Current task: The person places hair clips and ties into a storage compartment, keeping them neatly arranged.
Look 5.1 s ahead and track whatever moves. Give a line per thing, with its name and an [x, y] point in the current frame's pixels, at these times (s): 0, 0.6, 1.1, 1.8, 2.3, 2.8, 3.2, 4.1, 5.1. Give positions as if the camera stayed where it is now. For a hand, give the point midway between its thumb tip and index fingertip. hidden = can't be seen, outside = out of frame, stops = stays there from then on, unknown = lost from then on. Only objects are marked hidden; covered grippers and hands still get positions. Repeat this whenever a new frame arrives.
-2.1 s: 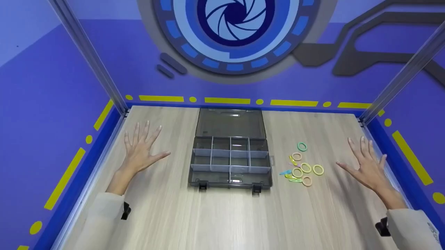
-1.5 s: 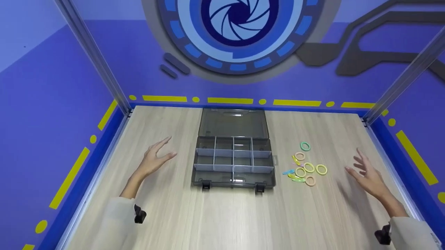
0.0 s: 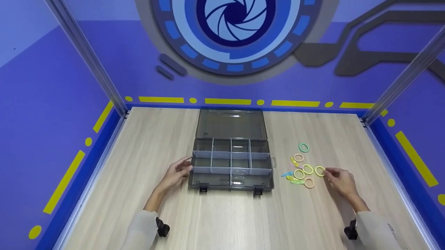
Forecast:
yellow hair tie: [320, 171] [318, 172] [321, 174] [324, 167] [311, 167] [301, 169] [289, 170] [257, 171] [210, 173]
right hand: [327, 172] [325, 174] [327, 175] [328, 169] [316, 166] [306, 170] [292, 170] [263, 171] [217, 172]

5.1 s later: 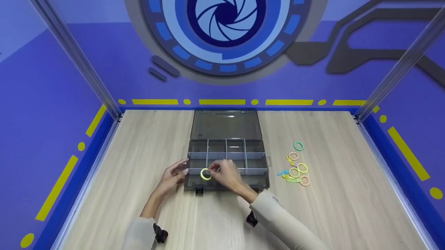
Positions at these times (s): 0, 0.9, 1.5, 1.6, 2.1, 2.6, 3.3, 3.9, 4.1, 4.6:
yellow hair tie: [206, 174] [197, 180] stops
yellow hair tie: [302, 168] [302, 168] [302, 168] [302, 168] [302, 168] [302, 168] [302, 168] [310, 168] [312, 164] [300, 159]
right hand: [212, 173] [205, 176] [223, 166] [231, 163] [266, 149] [300, 156] [308, 171] [317, 169] [319, 166] [306, 160]

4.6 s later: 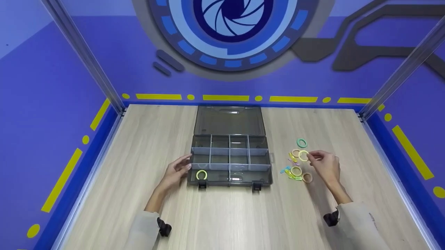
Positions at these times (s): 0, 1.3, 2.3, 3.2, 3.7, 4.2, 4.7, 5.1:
yellow hair tie: [304, 156] [260, 153] [217, 169] [213, 175] stops
right hand: [310, 157] [266, 154] [224, 168] [217, 172] [234, 164] [274, 155] [308, 166] [313, 177]

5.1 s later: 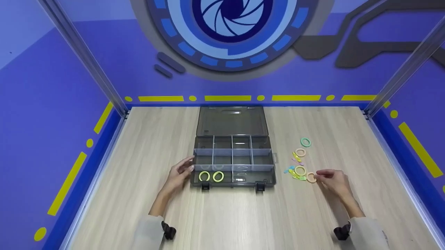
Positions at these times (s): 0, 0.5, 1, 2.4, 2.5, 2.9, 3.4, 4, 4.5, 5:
peach hair tie: [311, 178] [312, 179] [306, 168] [240, 178] stops
pale yellow hair tie: [300, 171] [300, 171] [300, 171] [300, 171] [300, 171] [300, 171] [300, 171] [303, 170] [288, 162] [257, 171]
right hand: [318, 177] [316, 177] [308, 168] [245, 175] [247, 173] [280, 156] [309, 166] [308, 170] [292, 162] [262, 169]

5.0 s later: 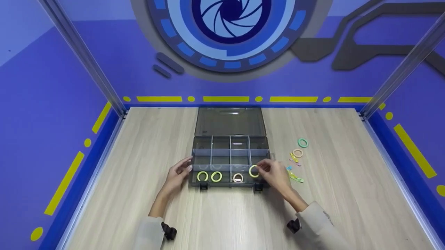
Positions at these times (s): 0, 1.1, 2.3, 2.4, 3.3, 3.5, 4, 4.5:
pale yellow hair tie: [254, 171] [246, 178] stops
peach hair tie: [298, 153] [298, 153] [297, 153] [298, 153] [300, 155] [302, 154] [292, 154] [255, 172]
right hand: [259, 170] [259, 171] [303, 158] [304, 158] [304, 157] [306, 157] [295, 154] [261, 171]

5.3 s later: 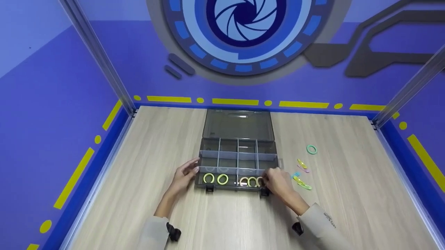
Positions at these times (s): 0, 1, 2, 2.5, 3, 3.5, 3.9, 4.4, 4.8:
green hair tie: [311, 149] [311, 149] [307, 149] [309, 158] [306, 160] [265, 164] [231, 173] [229, 179] [230, 179]
right hand: [267, 180] [314, 158] [314, 153] [314, 159] [310, 162] [269, 166] [237, 172] [233, 177] [239, 174]

